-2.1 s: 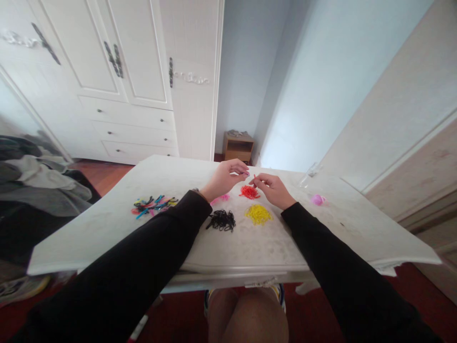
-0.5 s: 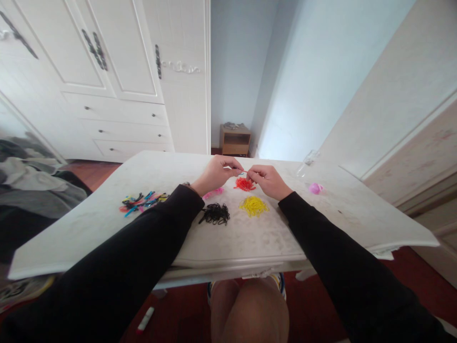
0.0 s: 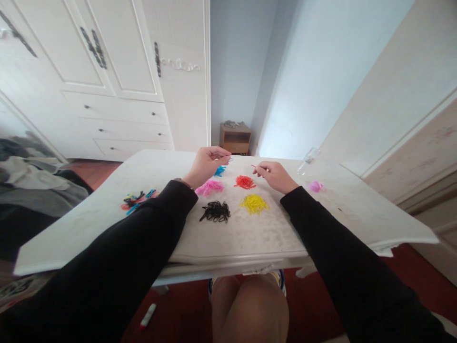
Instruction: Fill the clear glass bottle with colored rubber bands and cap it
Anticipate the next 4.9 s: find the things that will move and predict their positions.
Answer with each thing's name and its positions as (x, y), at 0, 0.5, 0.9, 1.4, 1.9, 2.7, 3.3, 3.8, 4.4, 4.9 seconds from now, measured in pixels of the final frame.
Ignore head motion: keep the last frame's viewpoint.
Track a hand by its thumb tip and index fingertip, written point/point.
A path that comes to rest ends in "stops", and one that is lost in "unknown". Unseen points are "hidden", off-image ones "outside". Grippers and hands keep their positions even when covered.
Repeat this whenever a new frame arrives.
small bunch of rubber bands, mostly pink: (228, 157) (236, 161) (242, 167) (245, 173) (243, 173) (244, 171) (236, 166) (225, 172) (217, 174) (237, 176)
left hand: (236, 158)/(230, 157) (243, 167)/(239, 161) (245, 176)/(244, 167) (247, 180)/(246, 172) (246, 179)/(244, 175) (246, 175)/(245, 173) (239, 167)/(239, 166) (226, 175)/(228, 174) (217, 178)/(221, 180) (238, 179)/(240, 178)
right hand: (257, 168)/(255, 176) (250, 174)/(255, 179) (246, 172)/(246, 173) (248, 175)/(249, 178) (250, 171)/(253, 174) (250, 171)/(252, 175) (254, 166)/(257, 170) (248, 169)/(251, 173) (250, 170)/(251, 176) (239, 183)/(241, 183)

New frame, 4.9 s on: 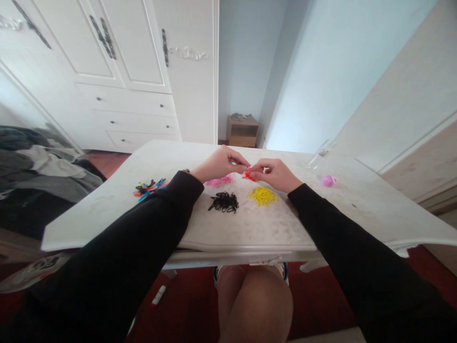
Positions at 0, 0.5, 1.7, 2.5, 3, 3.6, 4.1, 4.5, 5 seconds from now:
small bunch of rubber bands, mostly pink: (246, 168) (247, 168) (227, 178) hidden hidden hidden hidden hidden hidden
left hand: (247, 171)/(249, 170) (247, 168)/(248, 167) (234, 196)/(231, 192) (224, 140)/(216, 159) (216, 145)/(222, 151) (209, 155)/(213, 157) (211, 156)/(214, 156) (142, 134)/(149, 120) (82, 151)/(97, 141)
right hand: (248, 174)/(250, 175) (250, 170)/(252, 171) (256, 168)/(257, 173) (274, 153)/(274, 170) (288, 148)/(277, 155) (292, 161)/(285, 157) (291, 156)/(284, 152) (286, 148)/(278, 143) (290, 158)/(281, 149)

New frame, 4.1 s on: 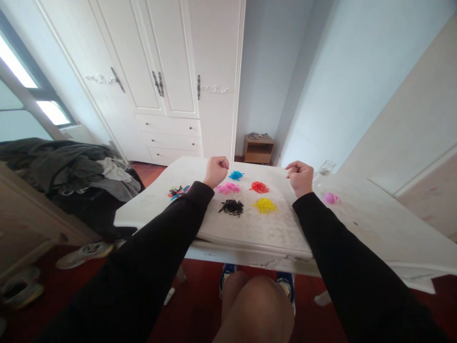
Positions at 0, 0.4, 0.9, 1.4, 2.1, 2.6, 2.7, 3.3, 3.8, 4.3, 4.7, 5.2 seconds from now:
left hand: (225, 170)/(227, 170) (180, 154)/(185, 144) (144, 164)/(152, 158) (152, 162)/(160, 159) (173, 182)/(169, 164) (171, 187)/(176, 172) (168, 191)/(176, 185) (169, 189)/(171, 191) (170, 189)/(170, 188) (172, 186)/(172, 184) (169, 183)/(171, 186) (169, 184)/(171, 182)
right hand: (291, 173)/(285, 169) (287, 166)/(282, 161) (291, 174)/(284, 167) (290, 165)/(291, 159) (274, 170)/(282, 154) (273, 170)/(280, 156) (273, 170)/(279, 156) (273, 172)/(279, 158) (271, 173)/(275, 160) (269, 179)/(271, 163) (270, 178)/(272, 165) (268, 178)/(268, 166)

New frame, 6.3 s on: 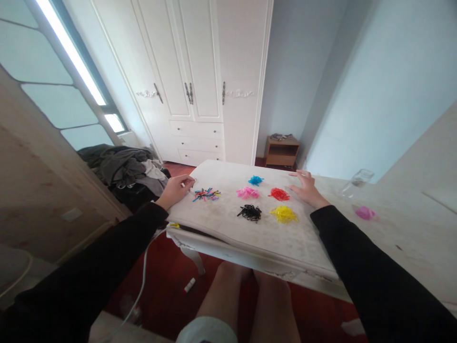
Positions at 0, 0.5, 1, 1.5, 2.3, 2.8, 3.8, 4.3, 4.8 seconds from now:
small tangle of mixed rubber bands: (192, 182) (253, 171) (265, 176) (260, 171) (265, 181) stops
black rubber band: hidden hidden hidden hidden hidden (269, 182) (265, 181) (254, 204) hidden
left hand: (193, 182)/(193, 183) (258, 172)/(254, 175) (267, 178)/(264, 179) (264, 173)/(260, 174) (268, 185)/(265, 186) (266, 187)/(265, 185) (264, 183)/(260, 184) (265, 183)/(262, 183) (267, 186)/(263, 183)
right hand: (290, 186)/(289, 176) (282, 178)/(280, 178) (265, 181)/(267, 183) (257, 195)/(257, 195) (267, 183)/(265, 182) (271, 181)/(271, 182) (271, 179)/(271, 182) (253, 205)/(254, 207) (263, 185)/(265, 184)

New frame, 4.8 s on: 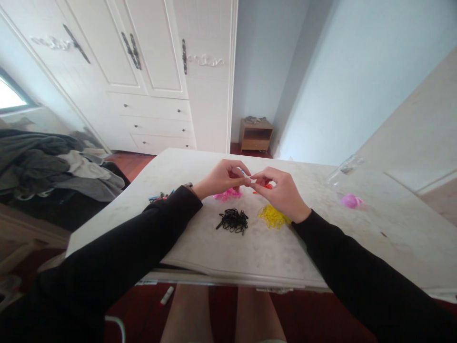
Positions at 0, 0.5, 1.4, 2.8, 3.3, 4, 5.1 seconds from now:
small tangle of mixed rubber bands: (247, 177) (249, 178) (244, 177) (238, 171) hidden hidden hidden
yellow rubber band: (252, 181) (254, 177) (256, 175) (274, 199) hidden hidden hidden
left hand: (254, 184)/(247, 179) (253, 183)/(251, 179) (251, 181)/(243, 180) (239, 173)/(236, 174) (226, 174)/(225, 177) (162, 199)/(163, 197) (167, 197)/(163, 193)
right hand: (249, 183)/(251, 181) (258, 179)/(258, 184) (268, 172)/(269, 176) (278, 202)/(276, 203) (275, 182)/(271, 182) (276, 183)/(272, 183) (274, 185)/(271, 186)

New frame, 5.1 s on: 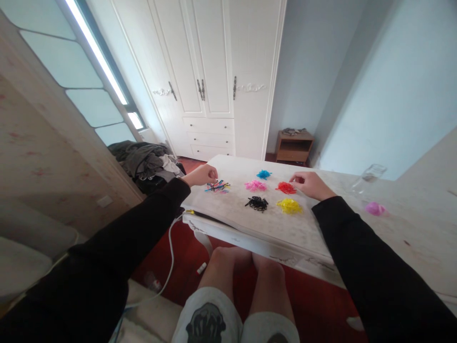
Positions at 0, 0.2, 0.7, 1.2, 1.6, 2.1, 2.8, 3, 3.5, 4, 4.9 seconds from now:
small bunch of multicolored rubber bands: hidden hidden (209, 181) (208, 181) (209, 180) (232, 174) (283, 175) (281, 175) (275, 173) (278, 173) (273, 170)
left hand: (217, 183)/(215, 181) (216, 183)/(215, 181) (209, 184)/(210, 182) (205, 183)/(209, 181) (205, 182)/(209, 182) (232, 176)/(232, 176) (282, 176)/(284, 178) (281, 176)/(283, 178) (280, 175)/(278, 177) (281, 174)/(281, 176) (275, 171)/(275, 173)
right hand: (292, 184)/(291, 185) (292, 185)/(291, 185) (292, 184)/(291, 186) (293, 185)/(291, 186) (293, 185)/(291, 186) (291, 185)/(289, 186) (283, 176)/(285, 177) (284, 176)/(284, 179) (289, 173)/(290, 176) (288, 174)/(288, 177) (295, 171)/(295, 174)

